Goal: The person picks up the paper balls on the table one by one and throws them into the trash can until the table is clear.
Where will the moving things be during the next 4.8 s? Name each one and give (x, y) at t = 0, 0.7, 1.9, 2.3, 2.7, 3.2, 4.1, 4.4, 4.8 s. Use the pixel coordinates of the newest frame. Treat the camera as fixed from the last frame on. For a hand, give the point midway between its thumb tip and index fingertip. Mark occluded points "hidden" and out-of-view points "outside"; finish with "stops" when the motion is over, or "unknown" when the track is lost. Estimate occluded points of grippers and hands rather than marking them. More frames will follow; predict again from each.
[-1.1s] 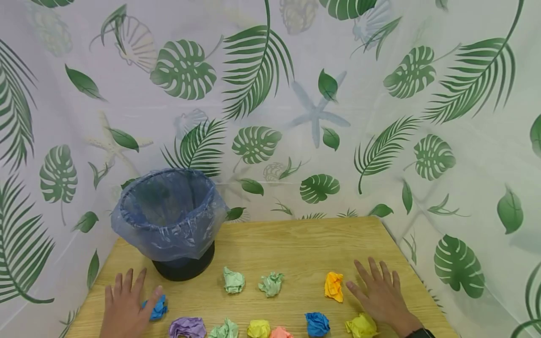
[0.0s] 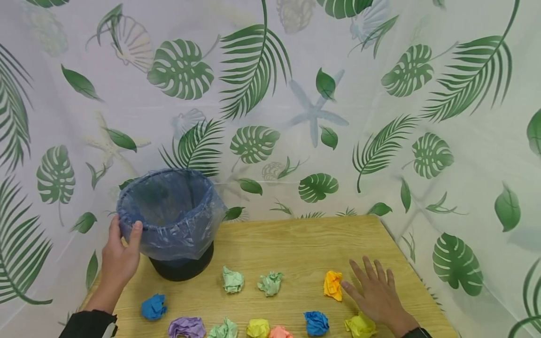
black trash can with blue liner: (172, 223) (181, 222) (231, 219) (244, 217) (254, 217) stops
left hand: (147, 215) (158, 211) (210, 203) (223, 202) (233, 201) (228, 202) (213, 254) (204, 266) (201, 271)

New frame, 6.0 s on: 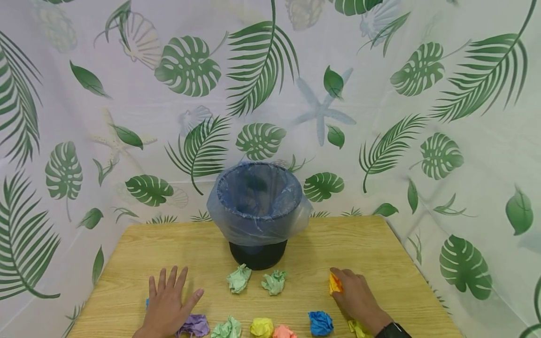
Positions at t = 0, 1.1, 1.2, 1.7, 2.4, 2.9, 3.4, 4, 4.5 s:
orange paper ball: (335, 284) (330, 220) (327, 214) (298, 196) (269, 193) hidden hidden hidden hidden
right hand: (334, 272) (333, 216) (330, 210) (304, 195) (277, 190) (278, 192) (287, 197) (312, 210) (326, 230)

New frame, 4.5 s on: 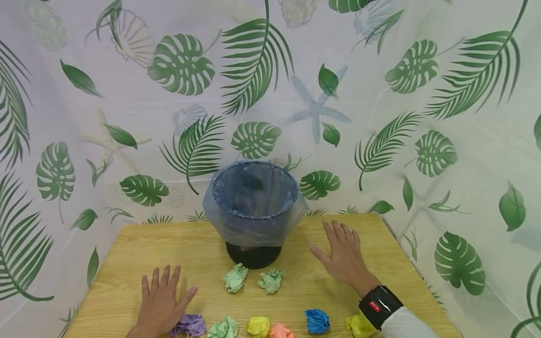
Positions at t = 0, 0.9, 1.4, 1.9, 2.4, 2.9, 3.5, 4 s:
blue paper ball: (150, 302) (161, 300) (164, 297) (179, 268) (202, 230) (224, 201) (241, 194) hidden
left hand: (203, 267) (182, 281) (181, 286) (197, 258) (220, 225) (237, 198) (251, 191) (247, 194)
right hand: (322, 228) (326, 248) (325, 252) (323, 256) stops

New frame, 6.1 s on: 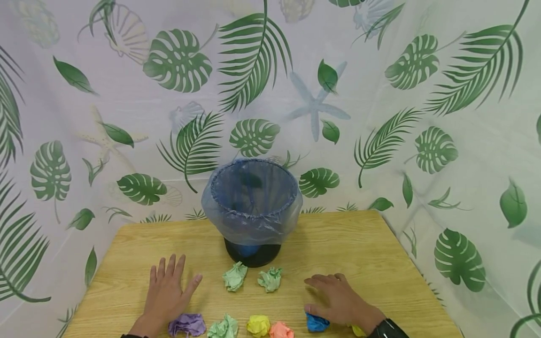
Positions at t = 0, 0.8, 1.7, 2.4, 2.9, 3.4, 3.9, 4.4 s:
blue paper ball: (317, 322) (316, 314) (312, 253) (301, 201) (282, 188) (267, 192) hidden hidden
right hand: (310, 281) (311, 303) (312, 247) (301, 199) (285, 185) (271, 186) (276, 188) (294, 197)

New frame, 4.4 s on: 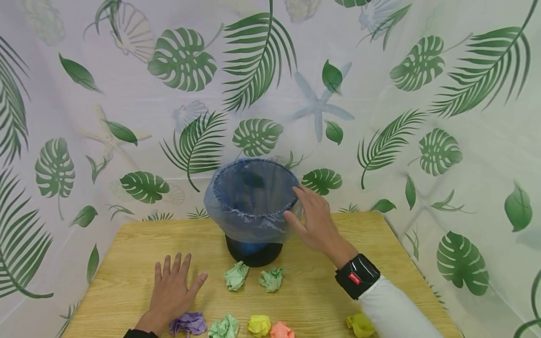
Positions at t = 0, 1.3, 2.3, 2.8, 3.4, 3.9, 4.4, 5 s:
yellow paper ball: (360, 325) (360, 325) (356, 320) (357, 323) (341, 274) (322, 230) (300, 198) (271, 189)
right hand: (296, 198) (336, 280) (350, 313) (355, 313) (334, 272) (317, 226) (297, 192) (273, 188)

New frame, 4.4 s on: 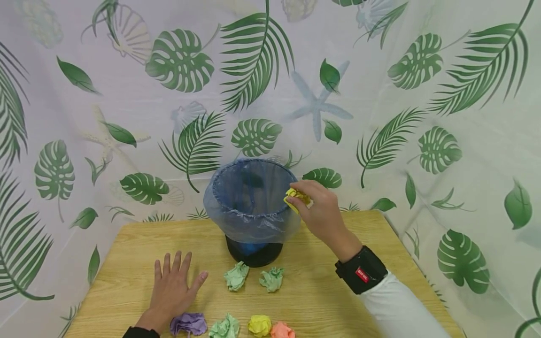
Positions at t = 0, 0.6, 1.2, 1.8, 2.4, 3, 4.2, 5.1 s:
yellow paper ball: (297, 197) (269, 189) hidden hidden hidden hidden hidden hidden
light green paper ball: (237, 275) (237, 275) (237, 275) (237, 275) (237, 275) (237, 275) (240, 278) (210, 258)
right hand: (295, 192) (272, 187) (273, 191) (299, 203) (319, 229) (325, 242) unknown

